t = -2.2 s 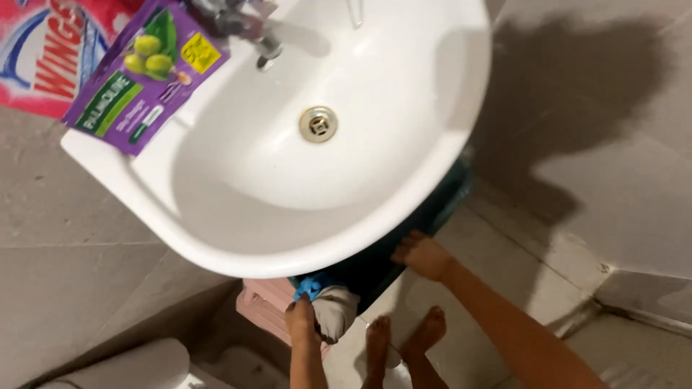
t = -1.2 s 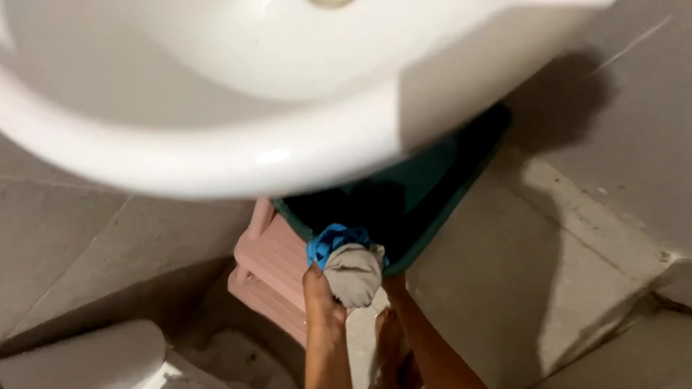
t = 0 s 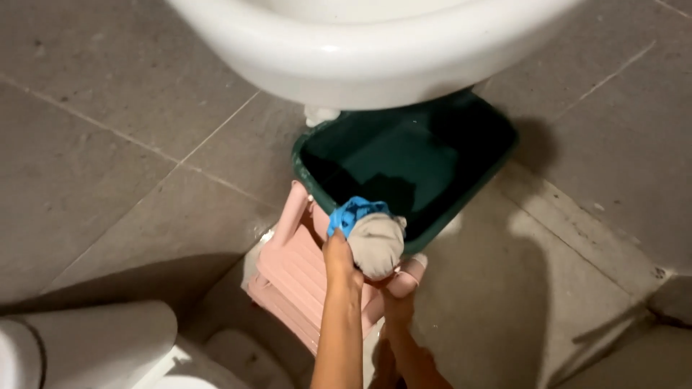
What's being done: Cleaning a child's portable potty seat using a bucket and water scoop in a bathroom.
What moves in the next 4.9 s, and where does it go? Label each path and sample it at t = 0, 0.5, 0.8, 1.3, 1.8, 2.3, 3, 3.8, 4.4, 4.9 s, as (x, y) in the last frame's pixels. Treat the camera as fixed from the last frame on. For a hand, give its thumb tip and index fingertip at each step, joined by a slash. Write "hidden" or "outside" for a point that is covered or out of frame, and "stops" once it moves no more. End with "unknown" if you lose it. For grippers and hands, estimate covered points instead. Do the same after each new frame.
blue and grey cloth bundle: (369, 236) (363, 221) (356, 217) (343, 220) (343, 267) (350, 253) (382, 190) (375, 187) stops
pink potty seat with step frame: (314, 276) (340, 337) outside outside outside outside outside outside outside outside
left hand: (337, 225)/(349, 215) (330, 208)/(339, 204) (327, 202)/(338, 199) (318, 208)/(332, 200) (328, 259)/(341, 246) (335, 252)/(342, 240) (412, 210)/(362, 190) (417, 233)/(405, 202) (564, 114)/(533, 109) (562, 94)/(547, 73)
right hand: (447, 323)/(460, 309) outside/(411, 376) (431, 368)/(450, 359) (489, 384)/(514, 376) outside outside (674, 316)/outside (664, 276)/outside outside (664, 199)/(684, 191)

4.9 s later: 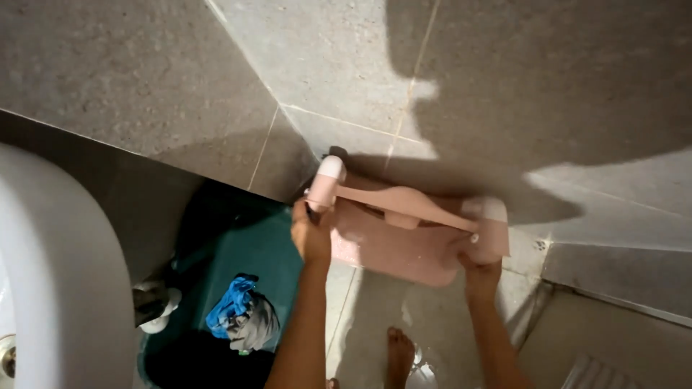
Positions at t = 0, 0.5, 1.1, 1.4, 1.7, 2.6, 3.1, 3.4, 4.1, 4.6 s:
pink potty seat with step frame: (402, 227) (411, 235) (404, 256) (408, 263) (413, 277) (402, 309) (395, 316) (390, 318) (403, 311) (398, 327)
white U-shaped seat cushion: hidden hidden hidden hidden (294, 349) (328, 387) outside outside outside (399, 333)
left hand: (330, 211)/(310, 197) (333, 225)/(321, 210) (341, 355)/(338, 348) (330, 384)/(331, 379) (307, 349)/(288, 350) outside outside outside outside (445, 362)/(427, 347)
right hand: (460, 253)/(472, 239) (468, 249)/(481, 239) (461, 283)/(475, 275) (464, 294)/(475, 290) (469, 316)/(483, 310) (455, 362)/(478, 348) (454, 384)/(469, 369) (461, 386)/(474, 373) (452, 378)/(466, 368) outside/(502, 388)

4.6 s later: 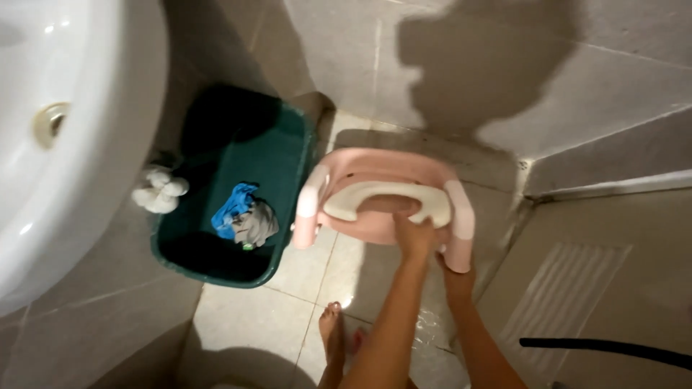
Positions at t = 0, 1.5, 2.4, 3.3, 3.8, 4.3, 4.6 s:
pink potty seat with step frame: (387, 202) (379, 186) (378, 174) (341, 216) (325, 220) (319, 230) (302, 225)
white U-shaped seat cushion: (387, 199) (382, 176) (377, 165) (334, 208) (313, 217) (308, 224) (295, 219)
left hand: (428, 217)/(413, 211) (354, 198)/(346, 187) (318, 187)/(308, 163) (310, 277)/(290, 287) unknown
right hand: (455, 256)/(479, 246) (417, 209)/(436, 196) (442, 209)/(474, 190) (399, 184)/(413, 165) (377, 175)/(385, 141) (382, 158)/(387, 119) (377, 149)/(382, 102)

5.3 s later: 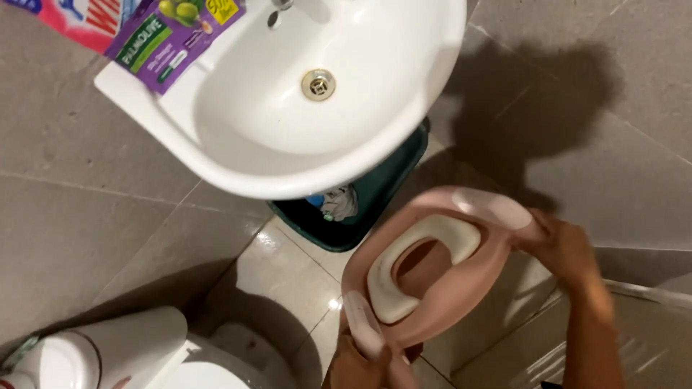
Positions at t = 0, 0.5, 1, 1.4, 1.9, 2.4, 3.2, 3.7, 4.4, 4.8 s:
pink potty seat with step frame: (430, 270) (419, 288) (379, 287) (319, 271) (291, 246) (292, 248) (293, 241) stops
white U-shaped seat cushion: (416, 257) (411, 278) (376, 272) (312, 258) (294, 233) (299, 237) hidden hidden hidden hidden
left hand: (387, 349)/(350, 343) (371, 325)/(342, 316) (331, 297)/(303, 291) (262, 270)/(242, 264) (247, 223)/(230, 211) (290, 261)/(275, 251) (243, 321)/(230, 311) outside outside outside
right hand: (509, 244)/(529, 213) (490, 278)/(505, 264) (443, 293)/(463, 289) (372, 289)/(396, 284) (319, 276)/(341, 282) (327, 267)/(339, 278) (250, 307)/(261, 285) outside outside outside

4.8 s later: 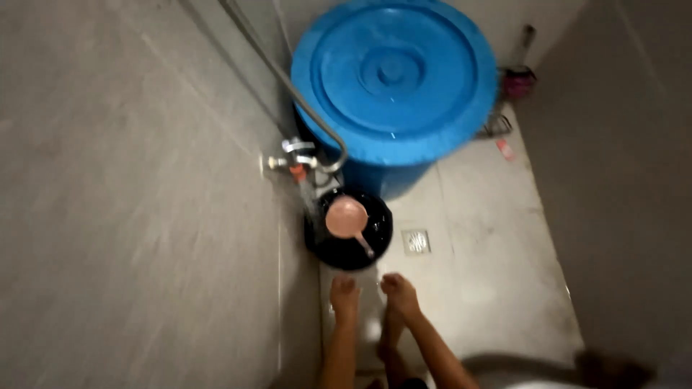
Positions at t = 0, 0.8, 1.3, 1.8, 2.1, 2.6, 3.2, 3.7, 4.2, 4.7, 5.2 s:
peach plastic water scoop: (346, 218) (328, 208) (388, 196) (556, 245) outside outside outside outside outside outside outside
left hand: (355, 276)/(350, 269) (337, 243)/(338, 242) (392, 227)/(394, 232) (539, 293)/(544, 301) outside outside outside outside outside outside outside
right hand: (384, 282)/(384, 277) (351, 229)/(349, 224) (398, 220)/(390, 231) (542, 300)/(505, 294) outside outside outside outside outside outside outside

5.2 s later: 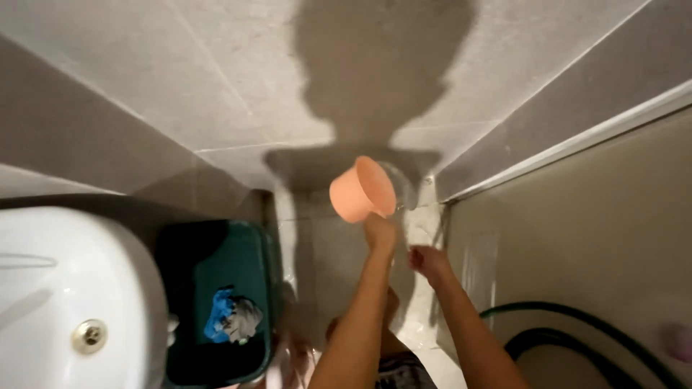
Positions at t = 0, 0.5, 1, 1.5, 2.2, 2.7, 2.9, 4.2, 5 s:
peach plastic water scoop: (362, 191) (337, 193) (301, 182) (293, 197) (284, 261) (284, 360) (287, 387) outside outside
left hand: (383, 216)/(381, 214) (362, 199)/(362, 200) (310, 190)/(325, 195) (257, 233)/(273, 237) (307, 318)/(317, 301) (363, 372)/(363, 353) (377, 388)/(375, 371) outside outside
right hand: (418, 245)/(411, 246) (404, 214)/(400, 220) (321, 185)/(320, 200) (297, 177)/(299, 185) (283, 237)/(302, 236) (304, 326)/(304, 319) (308, 349)/(307, 342) outside outside

